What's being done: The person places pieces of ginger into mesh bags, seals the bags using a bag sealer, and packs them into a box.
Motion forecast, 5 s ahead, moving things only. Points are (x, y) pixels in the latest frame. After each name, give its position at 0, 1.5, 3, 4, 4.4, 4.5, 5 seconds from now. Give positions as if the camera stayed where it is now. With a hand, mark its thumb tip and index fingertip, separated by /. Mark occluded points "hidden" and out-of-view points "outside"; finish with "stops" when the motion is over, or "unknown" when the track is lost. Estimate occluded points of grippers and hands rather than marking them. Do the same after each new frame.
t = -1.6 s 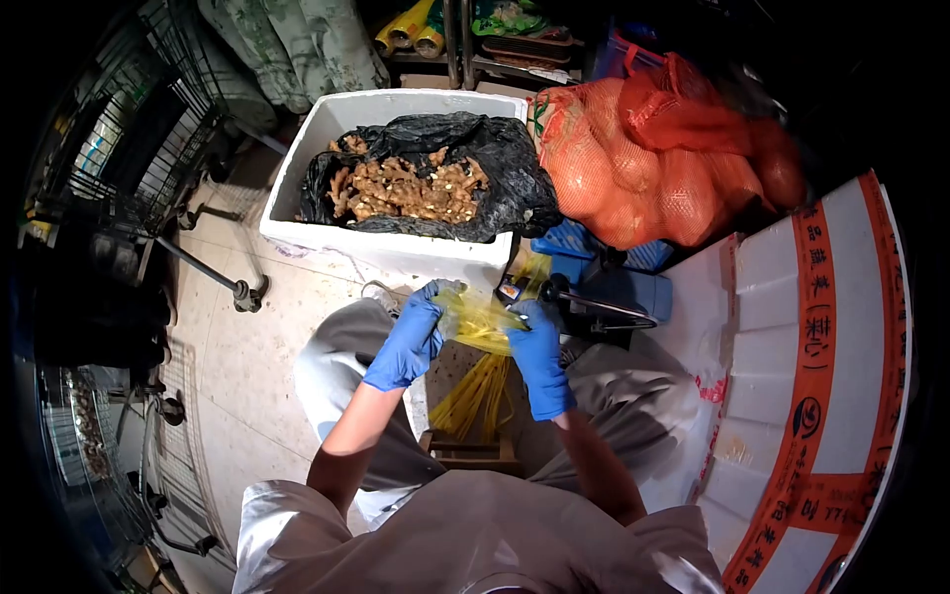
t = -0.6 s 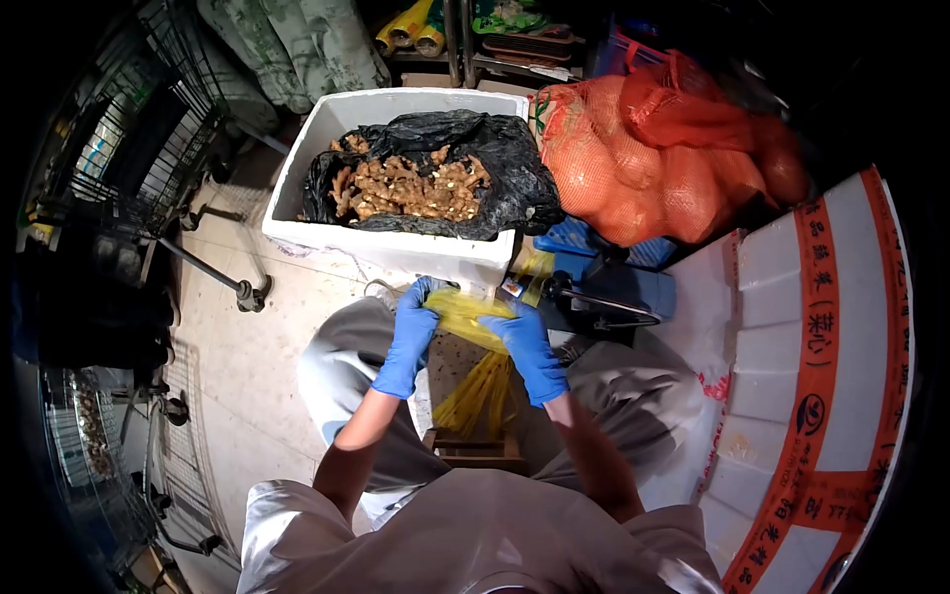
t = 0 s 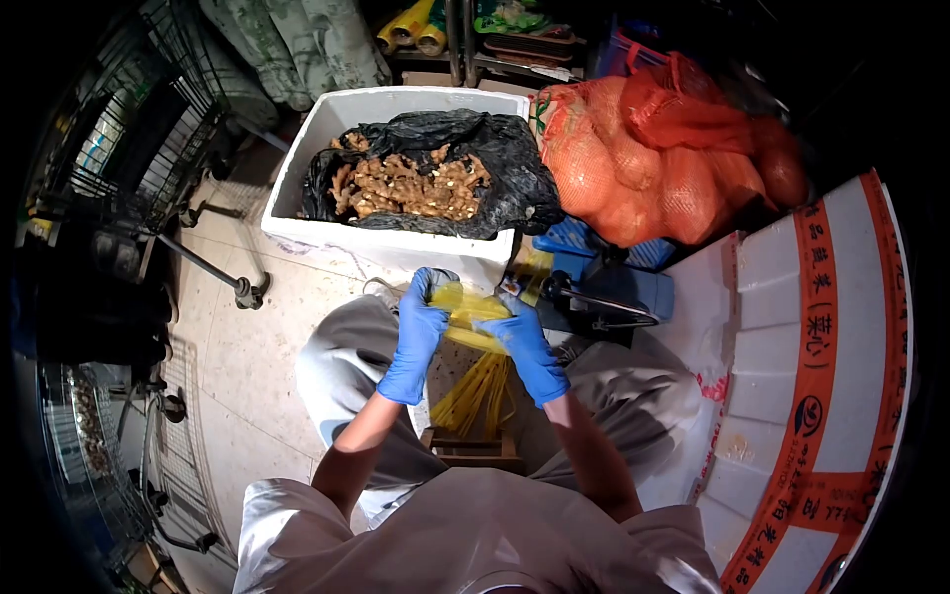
yellow mesh bag: (469, 315) (409, 247) (288, 269) (263, 256) (259, 299) (251, 300) (238, 286)
large ginger root: hidden hidden (358, 179) (344, 125) (301, 198) (285, 198) (249, 159)
left hand: (452, 307)/(448, 279) (439, 190)/(446, 168) (270, 256)/(288, 239) (247, 231)/(288, 203) (280, 256)/(293, 222) (260, 255)/(274, 222) (220, 237)/(235, 207)
right hand: (479, 318)/(481, 297) (439, 376)/(442, 385) (341, 209)/(337, 206) (394, 60)/(385, 61) (360, 114)/(354, 120) (335, 119)/(333, 120) (211, 220)/(208, 205)

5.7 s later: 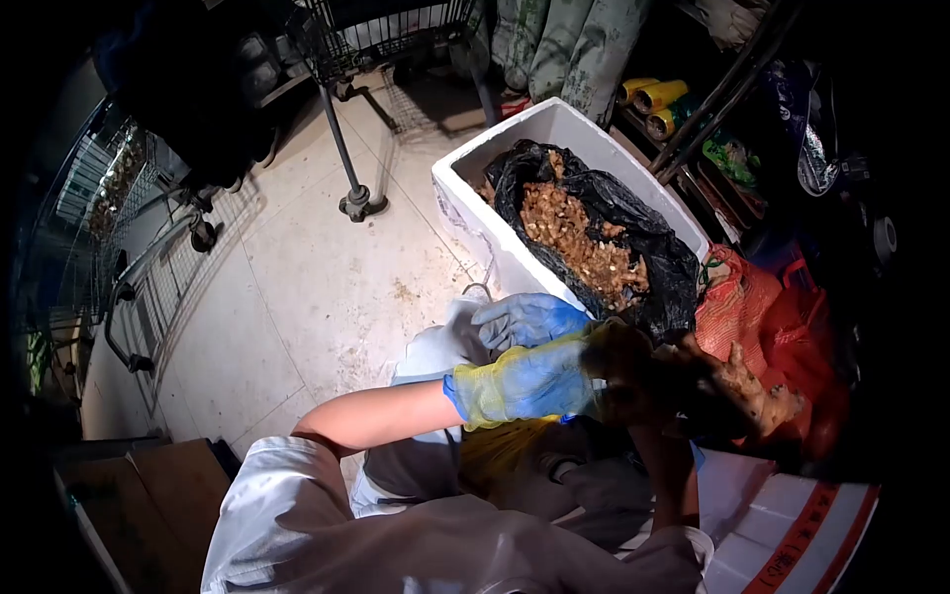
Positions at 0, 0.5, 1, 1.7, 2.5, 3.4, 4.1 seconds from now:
yellow mesh bag: (527, 382) (516, 352) (513, 315) (523, 324) (556, 296) (559, 288) (579, 347)
large ginger root: (690, 383) (681, 376) (614, 289) (579, 425) (579, 287) (553, 286) (559, 342)
left hand: (573, 348)/(612, 336) (582, 367)/(615, 329) (538, 296)/(547, 274) (529, 358)/(548, 335) (519, 293)/(522, 263) (470, 285)/(470, 243) (490, 292)/(509, 271)
right hand: (647, 350)/(633, 331) (634, 339)/(619, 316) (565, 331)/(557, 320) (571, 312)/(579, 299) (559, 349)/(550, 325) (685, 348)/(684, 324) (629, 309)/(626, 300)

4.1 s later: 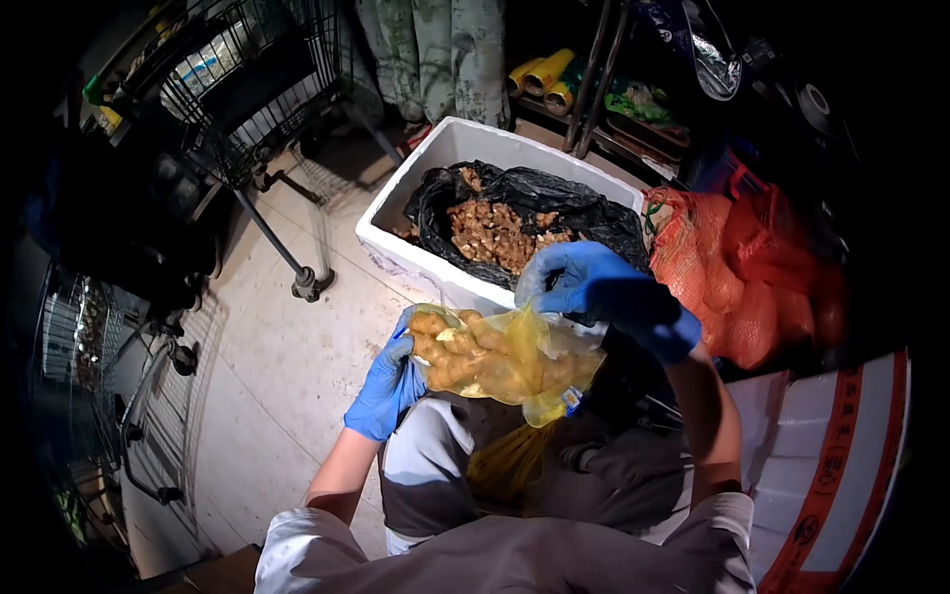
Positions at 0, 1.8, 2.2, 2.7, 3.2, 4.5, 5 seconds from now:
yellow mesh bag: (508, 356) (494, 268) (514, 290) (490, 273) (480, 253) (538, 292) (621, 364)
large ginger root: (494, 356) (472, 279) (485, 295) (466, 281) (457, 269) (521, 307) (619, 374)
left hand: (410, 337)/(428, 309) (389, 318)/(418, 298) (388, 323)/(417, 300) (387, 320)/(417, 301) (393, 314)/(423, 298) (451, 328)/(470, 321) (644, 350)/(647, 317)
right hand: (535, 306)/(532, 298) (591, 322)/(581, 288) (659, 282)/(668, 247) (499, 350)/(504, 318) (483, 319)/(493, 284) (615, 271)/(613, 240) (642, 310)/(649, 307)

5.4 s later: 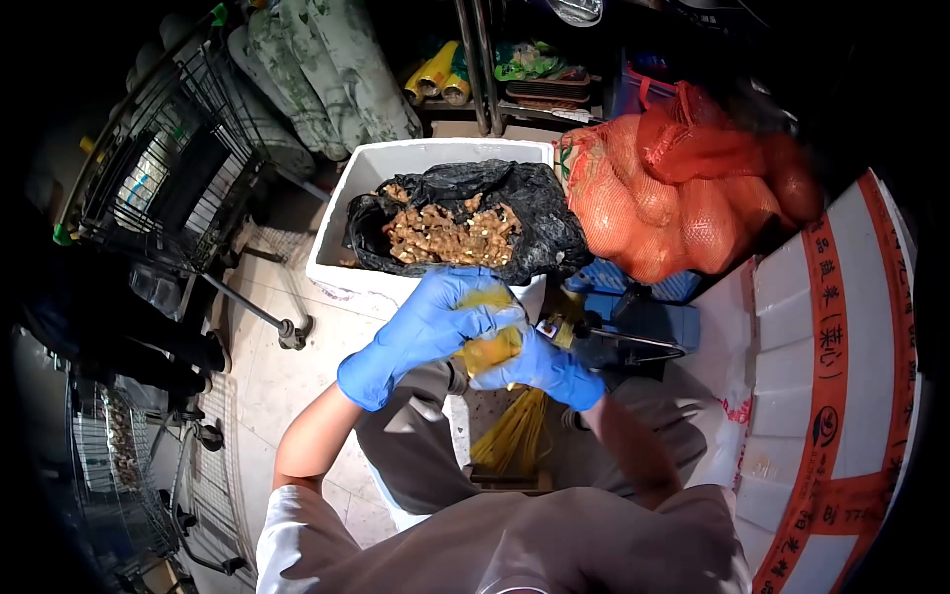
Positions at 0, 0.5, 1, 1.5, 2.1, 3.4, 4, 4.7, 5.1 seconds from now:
yellow mesh bag: (487, 339) (533, 350) (531, 364) (562, 376) (593, 330) (597, 284) (573, 313) (671, 376) hidden
large ginger root: (490, 350) (524, 363) (547, 371) (562, 377) hidden hidden hidden hidden hidden
left hand: (511, 319)/(511, 314) (519, 362)/(565, 332) (515, 365)/(514, 351) (551, 368)/(551, 356) (598, 323)/(595, 316) (594, 306)/(600, 301) (574, 334)/(574, 331) (759, 336)/(737, 344) unknown
right hand: (477, 373)/(471, 332) (503, 374)/(508, 351) (513, 376)/(529, 349) (543, 383)/(581, 363) (604, 395)/(611, 390) (486, 331)/(487, 329) (634, 338)/(649, 324) (611, 392)/(615, 351) unknown

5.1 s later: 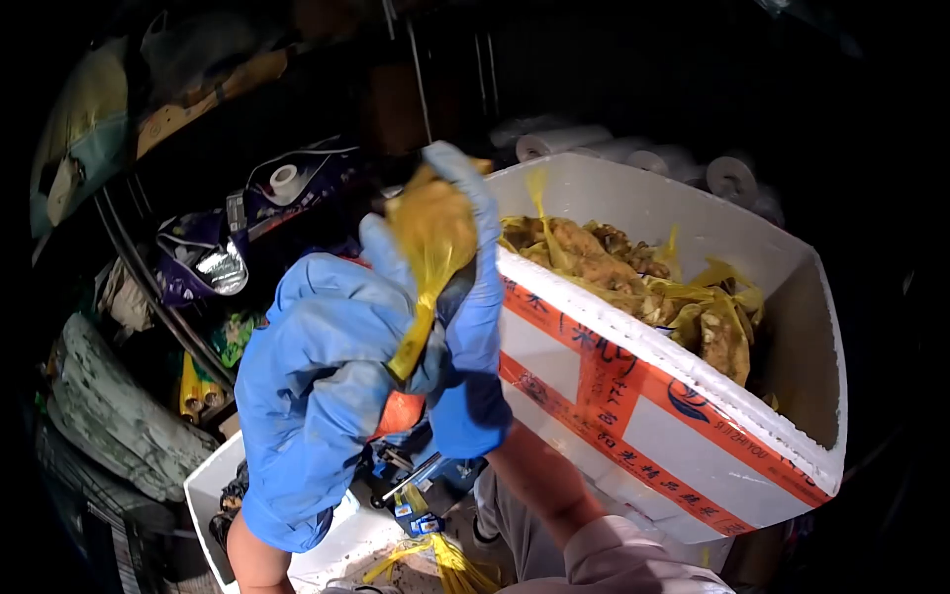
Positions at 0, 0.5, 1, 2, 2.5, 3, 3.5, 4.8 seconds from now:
yellow mesh bag: (432, 245) (614, 238) hidden hidden hidden hidden hidden hidden
large ginger root: (435, 220) (627, 260) hidden hidden hidden hidden hidden hidden
yellow mesh bag: hidden hidden hidden hidden (411, 532) (357, 561) (325, 536) hidden
left hand: (383, 366)/(398, 352) (386, 227)/(405, 201) (291, 517)/(300, 507) (321, 528)/(326, 520) (345, 536)/(349, 530) (329, 539)/(336, 533) (325, 536)/(333, 528) (278, 521)/(277, 514)
right hand: (393, 263)/(429, 192) (497, 185)/(594, 150) (385, 474)/(375, 465) (422, 518)/(420, 516) (421, 520)/(420, 515) (393, 572)/(373, 574) (335, 523)/(319, 513) (303, 510)/(300, 505)

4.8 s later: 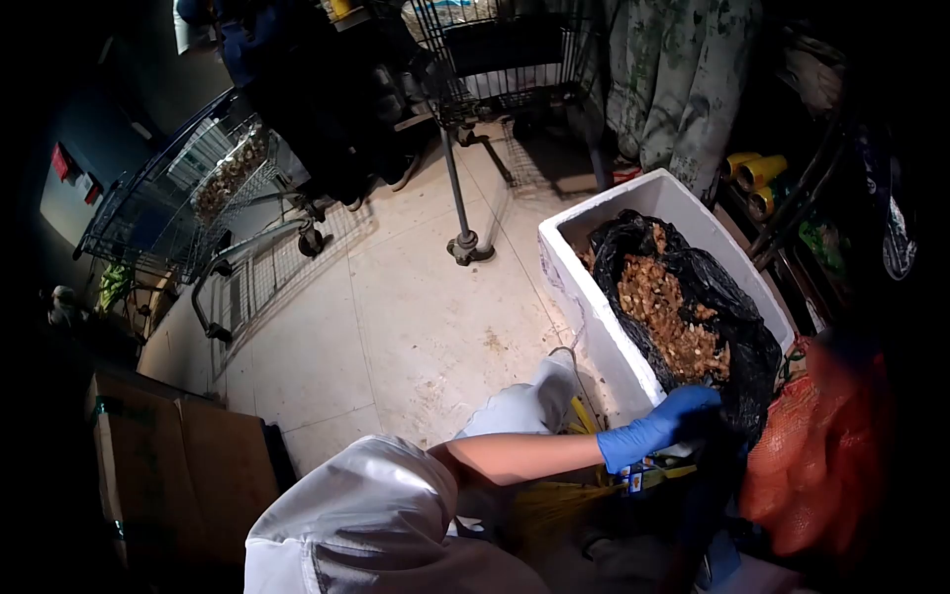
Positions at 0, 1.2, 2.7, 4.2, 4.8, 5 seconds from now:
yellow mesh bag: hidden (730, 450) (725, 433) (714, 434) (715, 435) (702, 431)
left hand: (711, 418)/(718, 412) (717, 453)/(717, 446) (703, 375)/(712, 380) (718, 434)/(718, 424) (707, 437)/(711, 422) (690, 405)/(699, 389)
right hand: (714, 443)/(718, 430) (747, 428)/(741, 429) (765, 468)/(762, 452) (720, 445)/(728, 432) (727, 451)/(736, 434) (733, 449)/(724, 432)

